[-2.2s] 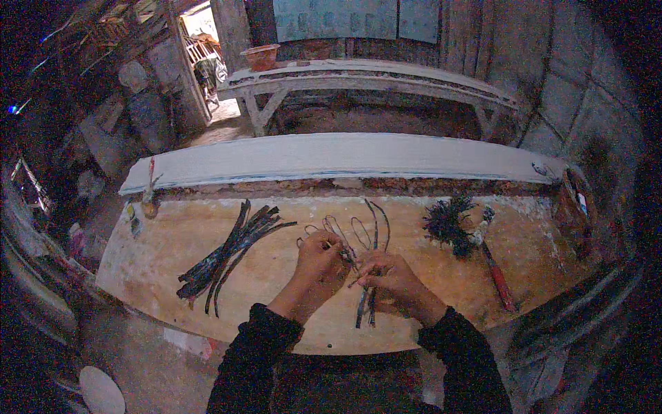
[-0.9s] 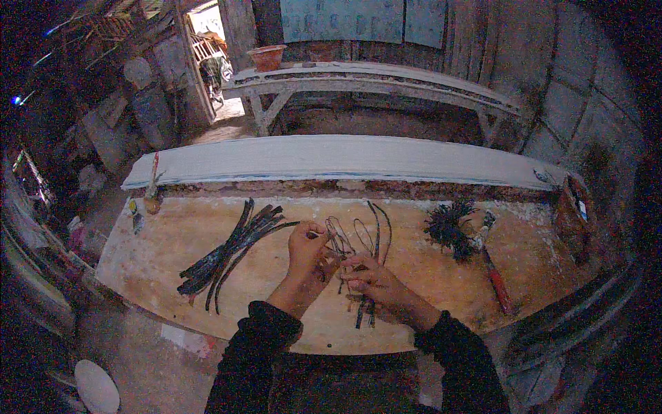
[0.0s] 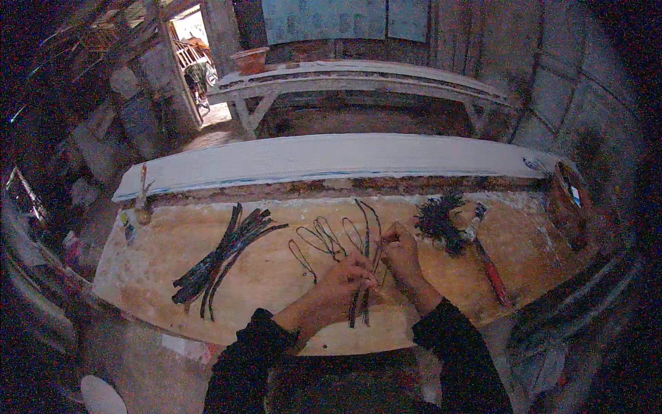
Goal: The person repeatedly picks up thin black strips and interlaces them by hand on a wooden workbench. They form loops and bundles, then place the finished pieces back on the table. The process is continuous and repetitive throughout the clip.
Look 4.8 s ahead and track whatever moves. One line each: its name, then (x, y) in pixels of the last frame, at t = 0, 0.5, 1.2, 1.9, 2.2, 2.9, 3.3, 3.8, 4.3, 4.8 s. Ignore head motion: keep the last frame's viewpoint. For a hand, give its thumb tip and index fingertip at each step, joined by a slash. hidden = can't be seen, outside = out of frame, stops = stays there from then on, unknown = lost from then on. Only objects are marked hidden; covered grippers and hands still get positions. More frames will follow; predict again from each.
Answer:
thin black strip: (376, 259) (363, 252) (340, 247) (369, 255) (378, 260) (328, 253) (330, 255) (311, 239) stops
thin black strip: (366, 250) (366, 250) (366, 250) (366, 250) (366, 250) (366, 250) (366, 250) (366, 265) (364, 259) (357, 251)
left hand: (374, 279)/(372, 278) (361, 261)/(357, 266) (324, 235)/(321, 237) (352, 258)/(351, 258) (379, 285)/(377, 287) (314, 231)/(311, 231) (314, 228)/(309, 232) (301, 222)/(297, 219) (361, 268)/(356, 262) (345, 255)/(344, 250)
right hand: (375, 241)/(382, 239) (372, 238)/(373, 237) (373, 249)/(361, 257) (373, 244)/(380, 243) (372, 241)/(374, 237) (353, 266)/(357, 270) (343, 275)/(347, 273) (363, 279)/(361, 276) (360, 274)/(357, 266) (367, 262)/(364, 250)

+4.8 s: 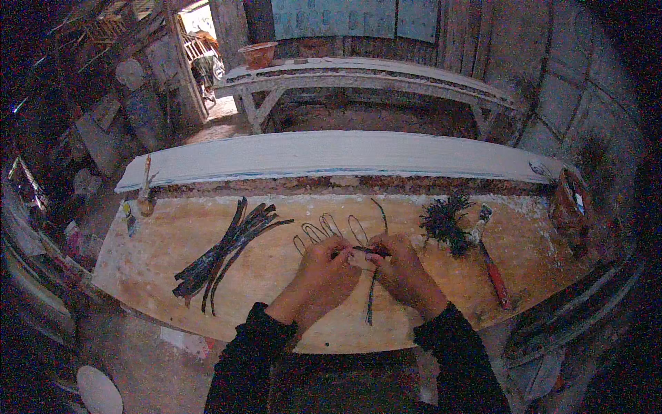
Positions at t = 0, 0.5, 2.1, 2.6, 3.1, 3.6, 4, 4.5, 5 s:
thin black strip: (362, 249) (343, 218) (377, 224) (349, 213) (348, 215) (346, 218) (340, 217) (336, 222) (331, 234)
left hand: (349, 252)/(348, 247) (298, 219)/(296, 212) (322, 244)/(322, 240) (354, 245)/(354, 248) (355, 251)/(359, 253) (358, 252)/(358, 255) (356, 249)/(352, 251) stops
right hand: (371, 260)/(368, 248) (389, 239)/(388, 234) (445, 207)/(439, 209) (367, 246)/(365, 247) (360, 252)/(363, 251) (359, 253)/(362, 252) (358, 254)/(358, 251) stops

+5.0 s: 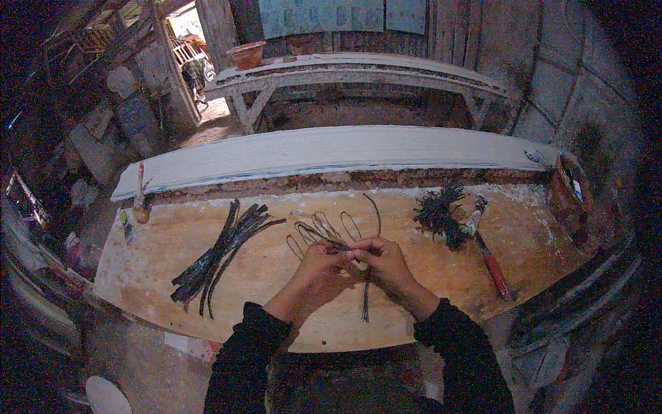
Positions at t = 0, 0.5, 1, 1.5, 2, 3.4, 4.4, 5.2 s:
thin black strip: (324, 237) (333, 220) (330, 226) (328, 221) (317, 224) (359, 224) (359, 253) (362, 233)
left hand: (353, 251)/(351, 251) (353, 250)/(351, 257) (344, 245)/(344, 253) (347, 242)/(347, 250) (344, 247)/(342, 251) (348, 253)/(346, 245) (354, 259)/(349, 245) (349, 257)/(344, 235)
right hand: (353, 254)/(352, 250) (353, 255)/(355, 251) (359, 250)/(355, 244) (355, 257)/(356, 252) (356, 249)/(356, 247) (349, 276)/(347, 263) (358, 247)/(362, 246) (356, 253)/(355, 248)

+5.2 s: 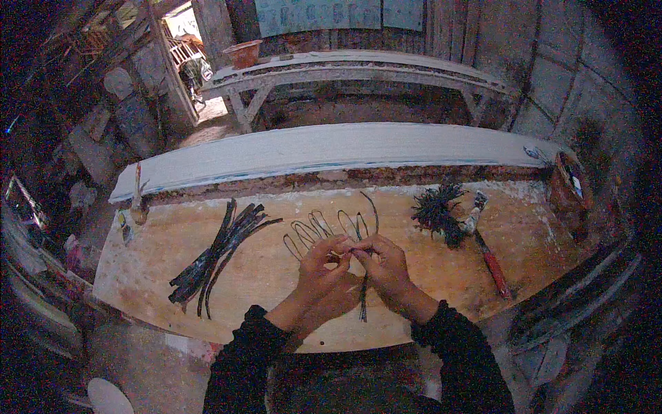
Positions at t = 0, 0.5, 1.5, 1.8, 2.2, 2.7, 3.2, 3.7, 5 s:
thin black strip: (361, 234) (352, 252) (356, 253) (356, 253) (351, 257) (348, 250) (368, 239) (367, 233) (368, 233)
left hand: (348, 258)/(343, 235) (349, 252)/(342, 235) (355, 260)/(356, 251) (358, 256)/(359, 250) (347, 251)/(347, 250) (339, 242)/(338, 239) (350, 258)/(352, 237) (347, 256)/(350, 239) (348, 248)/(341, 249)
right hand: (356, 254)/(354, 249) (352, 252)/(352, 249) (358, 254)/(361, 251) (355, 254)/(357, 247) (352, 255)/(352, 249) (352, 257)/(356, 246) (367, 238)/(366, 232) (367, 235)/(365, 232) (381, 228)/(385, 223)

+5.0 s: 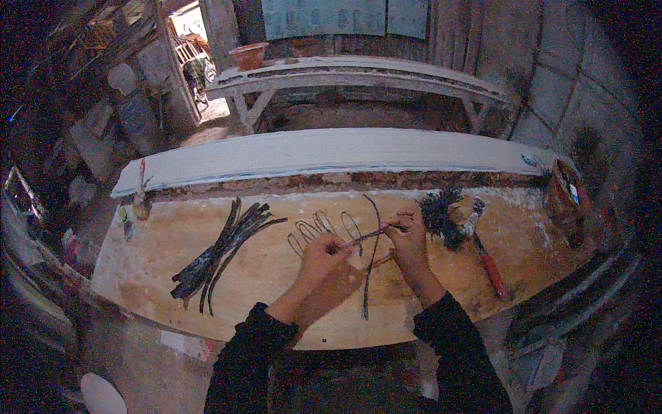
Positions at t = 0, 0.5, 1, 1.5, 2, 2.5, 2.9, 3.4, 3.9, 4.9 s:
thin black strip: (370, 235) (332, 252) (373, 248) (347, 233) (336, 248) (381, 253) (363, 234) (335, 245) (373, 245) (339, 248)
left hand: (350, 250)/(344, 251) (326, 235)/(322, 233) (365, 272)/(359, 271) (338, 231)/(331, 231) (328, 229)/(322, 227) (374, 274)/(371, 275) (349, 251)/(342, 251) (328, 227)/(322, 226) (365, 267)/(360, 267) (332, 229)/(331, 228)
right hand: (383, 230)/(388, 226) (341, 283)/(340, 276) (376, 230)/(377, 226) (373, 238)/(377, 235) (348, 272)/(352, 267) (377, 228)/(385, 227) (373, 229)/(377, 227) (348, 269)/(349, 267) (381, 228)/(381, 223) (353, 270)/(355, 266)

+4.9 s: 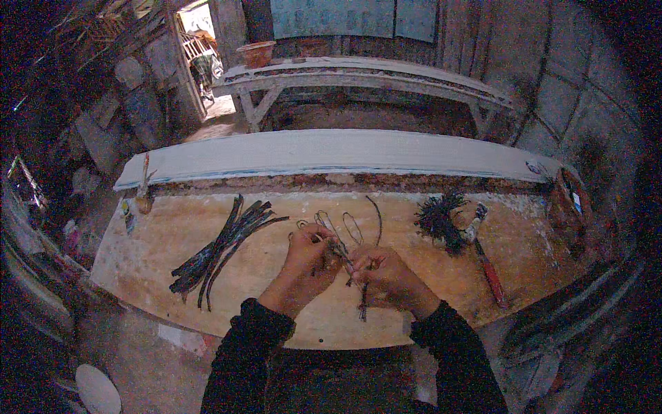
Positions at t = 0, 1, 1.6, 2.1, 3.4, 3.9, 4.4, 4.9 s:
thin black strip: (340, 255) (357, 237) (342, 254) (369, 253) (348, 244) (376, 255) (340, 241) (333, 247)
left hand: (334, 236)/(333, 235) (341, 241)/(335, 244) (334, 238)/(333, 239) (367, 273)/(361, 278) (336, 244)/(335, 245) (374, 284)/(372, 287) (322, 223)/(319, 229) (315, 220)/(313, 226)
right hand: (353, 277)/(356, 273) (375, 237)/(378, 234) (351, 267)/(354, 265) (375, 233)/(377, 227) (362, 251)/(369, 249) (371, 231)/(373, 228) (362, 255)/(366, 256) (344, 270)/(349, 271)

